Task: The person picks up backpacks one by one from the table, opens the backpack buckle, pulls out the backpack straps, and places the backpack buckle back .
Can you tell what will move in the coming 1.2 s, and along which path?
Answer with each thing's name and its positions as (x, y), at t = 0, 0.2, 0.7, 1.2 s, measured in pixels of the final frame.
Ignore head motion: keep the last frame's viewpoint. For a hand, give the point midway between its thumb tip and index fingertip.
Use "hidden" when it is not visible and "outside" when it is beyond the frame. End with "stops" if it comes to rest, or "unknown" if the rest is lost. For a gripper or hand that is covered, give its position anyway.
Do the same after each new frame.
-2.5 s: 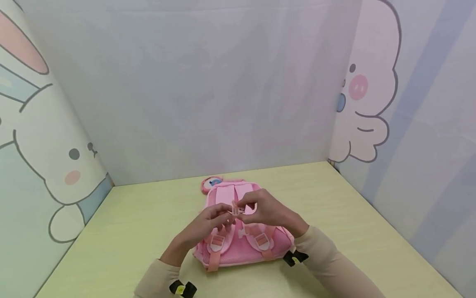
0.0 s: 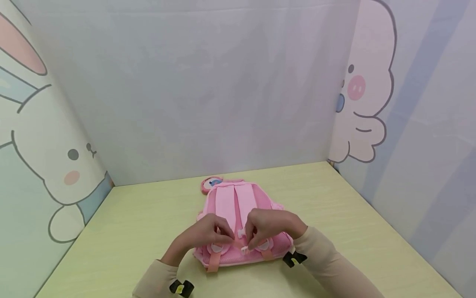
pink backpack chest strap with buckle: (242, 247) (244, 252) (245, 257) (245, 256)
right hand: (250, 253) (251, 259) stops

